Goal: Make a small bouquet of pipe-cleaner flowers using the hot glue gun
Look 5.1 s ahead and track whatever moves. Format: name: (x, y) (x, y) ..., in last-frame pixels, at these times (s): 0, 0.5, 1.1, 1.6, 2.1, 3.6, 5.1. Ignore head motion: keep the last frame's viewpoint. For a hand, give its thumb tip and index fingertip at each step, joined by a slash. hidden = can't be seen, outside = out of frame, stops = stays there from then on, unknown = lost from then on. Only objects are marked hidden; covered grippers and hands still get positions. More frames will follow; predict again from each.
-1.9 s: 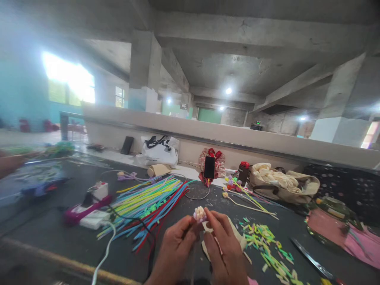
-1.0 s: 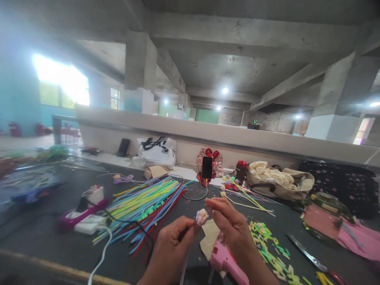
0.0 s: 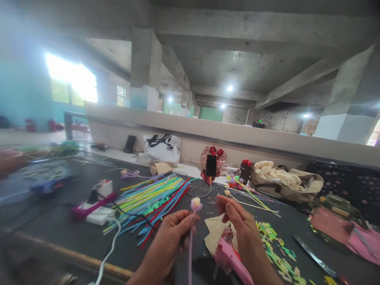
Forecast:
lavender pipe-cleaner flower with cream center: (195, 211) (194, 209) (191, 210) (191, 214) (191, 218) (195, 219) (202, 218)
left hand: (199, 217)/(197, 228) (197, 215)/(191, 225) (192, 216)/(194, 221) (190, 219)/(193, 226) (190, 226)/(192, 232) (197, 226)/(199, 233) (204, 225)/(202, 240)
right hand: (226, 208)/(217, 202) (211, 237)/(203, 237) (214, 253)/(209, 265) (207, 261)/(208, 270) (209, 271)/(210, 284) (215, 226)/(211, 218) (212, 230)/(210, 231)

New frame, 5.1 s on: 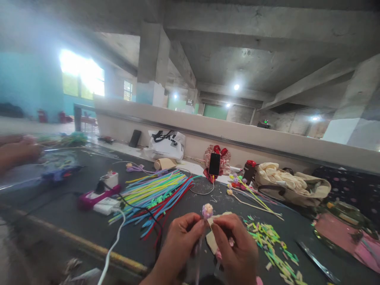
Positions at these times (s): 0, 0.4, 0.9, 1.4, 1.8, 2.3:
lavender pipe-cleaner flower with cream center: (207, 215) (204, 214) (204, 215) (199, 210) (202, 209) (201, 212)
left hand: (207, 221)/(206, 237) (208, 220)/(207, 231) (206, 221)/(207, 229) (200, 214)/(203, 223) (203, 217)/(205, 225) (204, 219)/(202, 231)
right hand: (216, 227)/(214, 228) (218, 226)/(217, 229) (209, 229)/(206, 224) (213, 232)/(210, 235) (216, 218)/(210, 208) (214, 222)/(207, 213)

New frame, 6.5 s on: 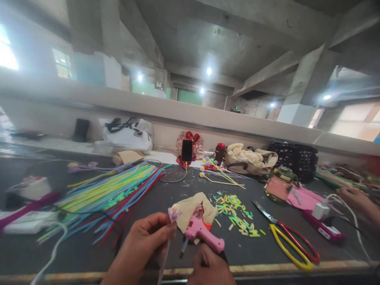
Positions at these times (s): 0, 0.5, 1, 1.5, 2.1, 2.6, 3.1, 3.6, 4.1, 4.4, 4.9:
lavender pipe-cleaner flower with cream center: (174, 216) (192, 247) (191, 244) (170, 216) (156, 206) (171, 213) (181, 221) (181, 223) (178, 222) (183, 225) (180, 214)
left hand: (179, 226)/(173, 235) (193, 257)/(188, 271) (192, 255)/(192, 264) (173, 222)/(176, 233) (157, 213)/(160, 225) (171, 217)/(173, 232) (179, 230)/(177, 253) (179, 232)/(177, 254) (178, 231)/(176, 246) (188, 233)/(184, 235) (185, 223)/(182, 231)
right hand: (197, 277)/(193, 280) outside/(182, 232) (182, 272)/(177, 242) (206, 217)/(201, 217) unknown

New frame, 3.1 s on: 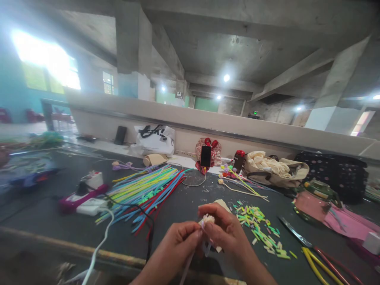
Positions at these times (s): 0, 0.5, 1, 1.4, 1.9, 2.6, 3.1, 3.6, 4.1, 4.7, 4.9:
lavender pipe-cleaner flower with cream center: (206, 222) (206, 225) (202, 224) (207, 227) (204, 216) (205, 215) (199, 209) (201, 211) (205, 214) stops
left hand: (205, 231)/(203, 253) (205, 233)/(203, 254) (203, 233)/(200, 247) (213, 236)/(207, 237) (210, 225)/(206, 233) (208, 218)/(208, 228) (201, 216)/(202, 221) (202, 215)/(204, 223) (206, 221)/(202, 230) stops
right hand: (206, 226)/(200, 214) (206, 223)/(200, 219) (234, 222)/(226, 214) (281, 239)/(280, 245) (268, 224)/(265, 229) (255, 224)/(251, 228) (257, 213)/(254, 215) (253, 219)/(255, 227) (250, 222)/(251, 225) (267, 220)/(261, 219) (258, 215)/(252, 217)

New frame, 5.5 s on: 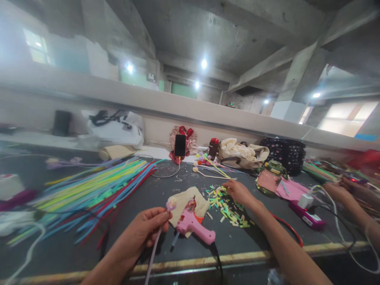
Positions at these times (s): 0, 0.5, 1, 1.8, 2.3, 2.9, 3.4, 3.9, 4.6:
lavender pipe-cleaner flower with cream center: (170, 208) (171, 207) (171, 205) (170, 206) (168, 206) (154, 206) (150, 201) (153, 202) (152, 204)
short lavender pipe-cleaner piece: hidden hidden hidden hidden (222, 185) (163, 214) (158, 206) stops
left hand: (172, 212)/(167, 224) (172, 213)/(168, 224) (172, 213)/(168, 223) (172, 213)/(168, 225) (172, 211)/(168, 222) (158, 215)/(159, 217) (155, 206)/(155, 214) (159, 210)/(158, 214) (159, 210)/(156, 220)
right hand: (225, 190)/(224, 188) (226, 196)/(227, 197) (226, 193)/(226, 190) (225, 185)/(224, 184) (225, 190)/(223, 188) (166, 220)/(166, 215) (159, 209)/(163, 212) (161, 208)/(161, 214) (185, 203)/(183, 210)

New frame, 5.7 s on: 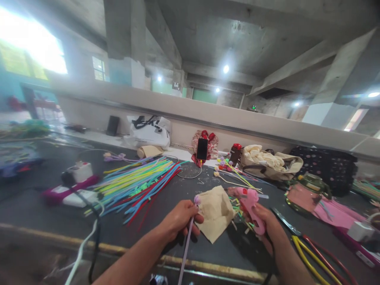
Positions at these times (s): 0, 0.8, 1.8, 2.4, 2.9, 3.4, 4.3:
lavender pipe-cleaner flower with cream center: (197, 203) (188, 195) (186, 191) stops
pink hot glue gun: (249, 203) (229, 215) (215, 211) (215, 210) (216, 212) (220, 213) (234, 211)
beige cloth mat: (214, 212) (198, 221) stops
left hand: (202, 209)/(199, 214) (193, 199)/(192, 202) (190, 195)/(192, 200) stops
right hand: (251, 210)/(244, 207) (228, 222)/(217, 227) (214, 223)/(208, 238) (213, 222)/(209, 240) (216, 224)/(210, 241) (219, 221)/(212, 235) (233, 222)/(226, 222)

